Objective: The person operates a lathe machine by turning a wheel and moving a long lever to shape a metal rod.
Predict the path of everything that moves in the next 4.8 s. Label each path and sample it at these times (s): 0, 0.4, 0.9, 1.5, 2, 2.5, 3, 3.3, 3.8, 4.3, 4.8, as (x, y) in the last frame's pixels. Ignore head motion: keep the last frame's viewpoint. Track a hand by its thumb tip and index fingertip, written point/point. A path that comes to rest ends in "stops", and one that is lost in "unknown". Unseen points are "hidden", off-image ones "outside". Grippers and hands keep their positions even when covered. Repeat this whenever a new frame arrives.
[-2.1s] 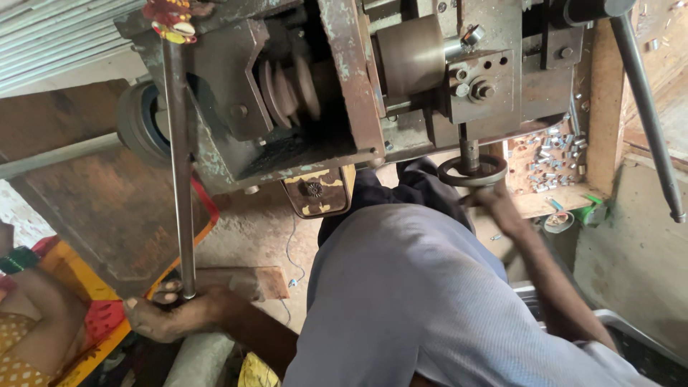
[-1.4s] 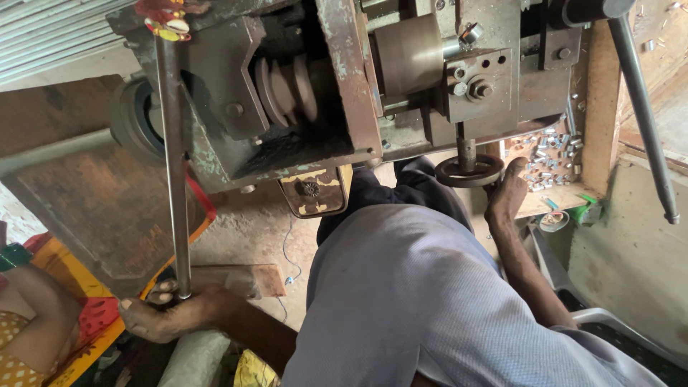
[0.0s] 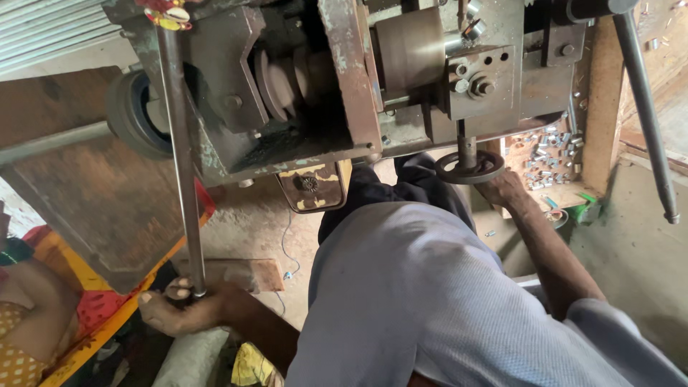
long steel lever: (184, 159) (173, 161) (176, 160) (173, 160) (173, 160) (177, 160) (171, 162) (174, 161) (170, 162) (172, 161) (182, 161)
left hand: (171, 281)/(144, 298) (155, 282)/(121, 297) (159, 279)/(122, 296) (164, 276)/(123, 299) (153, 287)/(129, 292) (165, 284)/(134, 303) (155, 287)/(124, 300) (154, 283)/(121, 295) (161, 288)/(127, 300) (136, 299)/(129, 289) (171, 286)/(146, 302)
right hand: (462, 172)/(452, 169) (477, 174)/(470, 165) (517, 163)/(484, 165) (523, 157)/(492, 185) (487, 175)/(481, 178) (456, 178)/(453, 171) (444, 182)/(440, 174) (517, 163)/(484, 164) (523, 156)/(489, 179) (469, 173)/(465, 172) (462, 175)/(451, 172)

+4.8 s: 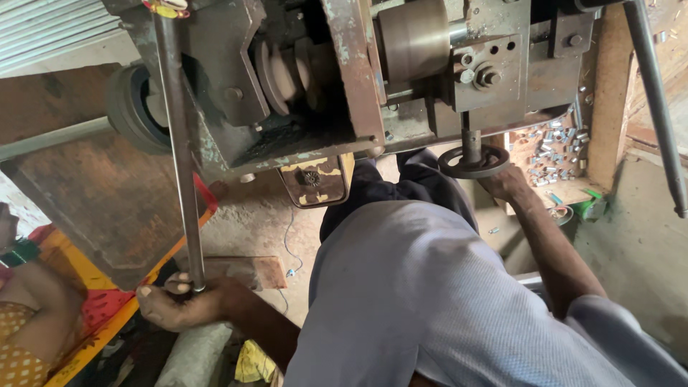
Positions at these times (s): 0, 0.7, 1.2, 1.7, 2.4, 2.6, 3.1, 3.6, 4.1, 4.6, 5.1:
left hand: (171, 279)/(146, 294) (155, 278)/(121, 290) (155, 273)/(119, 288) (162, 271)/(122, 287) (160, 276)/(131, 295) (155, 272)/(124, 287) (155, 273)/(123, 289) (160, 267)/(126, 290) (163, 261)/(124, 284) (166, 276)/(139, 289) (159, 269)/(124, 287)
right hand: (466, 170)/(455, 166) (476, 172)/(464, 181) (528, 154)/(501, 179) (441, 170)/(443, 169) (451, 171)/(445, 165) (467, 183)/(466, 171) (506, 161)/(483, 164) (534, 153)/(500, 172) (444, 171)/(437, 165) (455, 167)/(452, 167) (479, 170)/(470, 163)

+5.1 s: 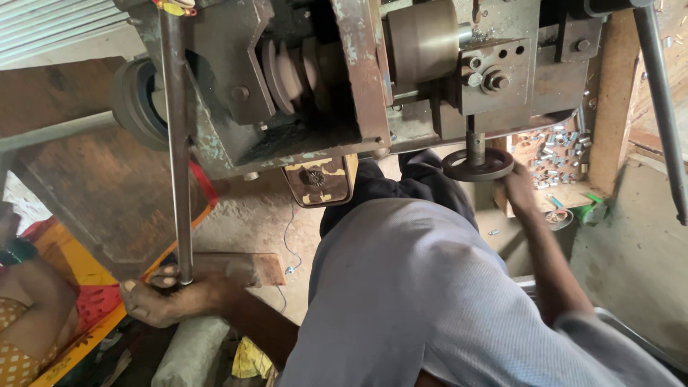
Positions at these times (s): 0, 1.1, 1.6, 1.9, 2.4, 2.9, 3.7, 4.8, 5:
long steel lever: (178, 147) (197, 150) (182, 149) stops
left hand: (163, 265)/(129, 282) (189, 273)/(164, 284) (159, 269)/(126, 284) (160, 263)/(125, 288) (163, 267)/(124, 284) (149, 281)/(127, 284) (181, 272)/(155, 289) (161, 271)/(128, 286) (162, 269)/(129, 286)
right hand: (484, 171)/(475, 164) (468, 167)/(469, 164) (496, 175)/(489, 169) (463, 185)/(460, 179) (538, 159)/(510, 184) (499, 169)/(480, 186) (469, 169)/(460, 165) (536, 158)/(503, 180) (536, 157)/(498, 173)

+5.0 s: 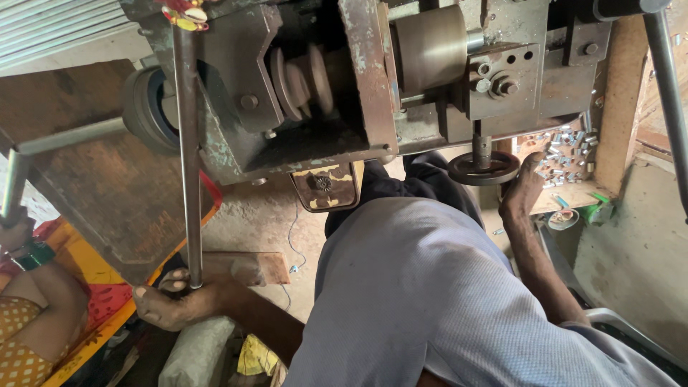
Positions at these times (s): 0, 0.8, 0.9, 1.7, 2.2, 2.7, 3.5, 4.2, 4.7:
left hand: (169, 271)/(137, 289) (175, 267)/(142, 289) (177, 269)/(145, 289) (168, 274)/(135, 290) (173, 274)/(140, 290) (171, 275)/(140, 291) (187, 277)/(161, 285) (166, 279)/(144, 286) (169, 275)/(145, 286)
right hand: (542, 157)/(503, 174) (478, 190)/(468, 191) (452, 189)/(451, 188) (461, 179)/(457, 177) (541, 158)/(504, 174) (515, 167)/(488, 171) (480, 171)/(473, 165) (473, 183)/(463, 192) (550, 157)/(511, 170)

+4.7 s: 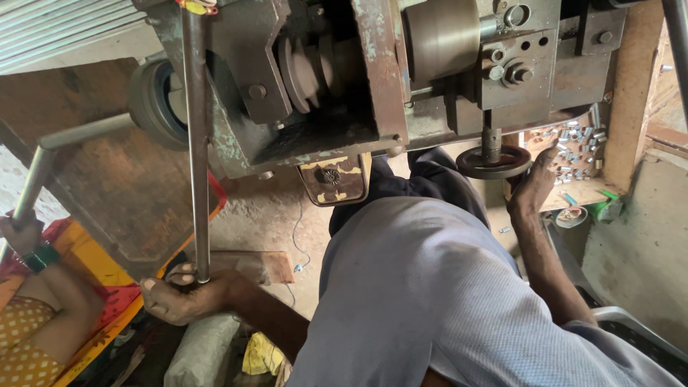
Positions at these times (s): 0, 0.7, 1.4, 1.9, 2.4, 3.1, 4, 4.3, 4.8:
left hand: (176, 268)/(152, 278) (175, 270)/(143, 277) (187, 273)/(171, 275) (198, 267)/(185, 270) (169, 271)/(149, 276) (174, 270)/(151, 278) (175, 267)/(155, 275) (171, 267)/(144, 274) (187, 270)/(160, 282)
right hand: (558, 152)/(519, 166) (471, 163)/(468, 165) (467, 169)/(471, 168) (464, 171)/(464, 162) (479, 186)/(475, 188) (549, 157)/(513, 170) (477, 171)/(478, 169) (509, 170)/(499, 171) (476, 169)/(474, 163)

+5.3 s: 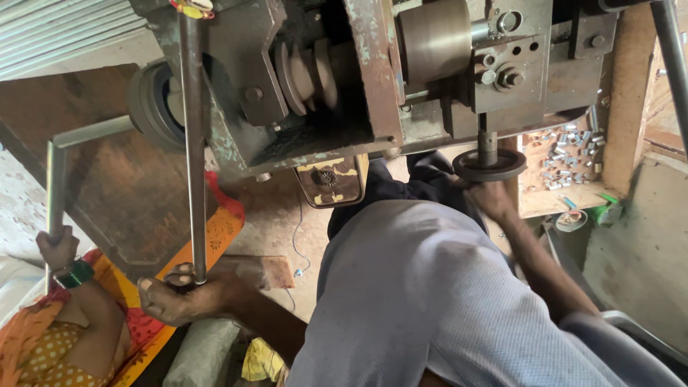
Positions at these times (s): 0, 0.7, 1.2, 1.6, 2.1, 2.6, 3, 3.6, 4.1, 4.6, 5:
left hand: (161, 273)/(137, 277) (173, 270)/(148, 276) (171, 270)/(157, 278) (176, 265)/(147, 272) (192, 268)/(166, 280) (142, 287)/(165, 282) (151, 280)/(156, 275) (158, 279)/(147, 278) (147, 281)/(162, 274) (188, 267)/(163, 279) (140, 283)/(161, 274)
right hand: (469, 171)/(467, 170) (552, 151)/(514, 172) (556, 146)/(507, 154) (474, 164)/(474, 164) (482, 170)/(475, 163) (494, 173)/(487, 161) (543, 156)/(506, 171) (551, 149)/(507, 166) (461, 170)/(460, 172) (476, 165)/(469, 161) (483, 181)/(474, 179)

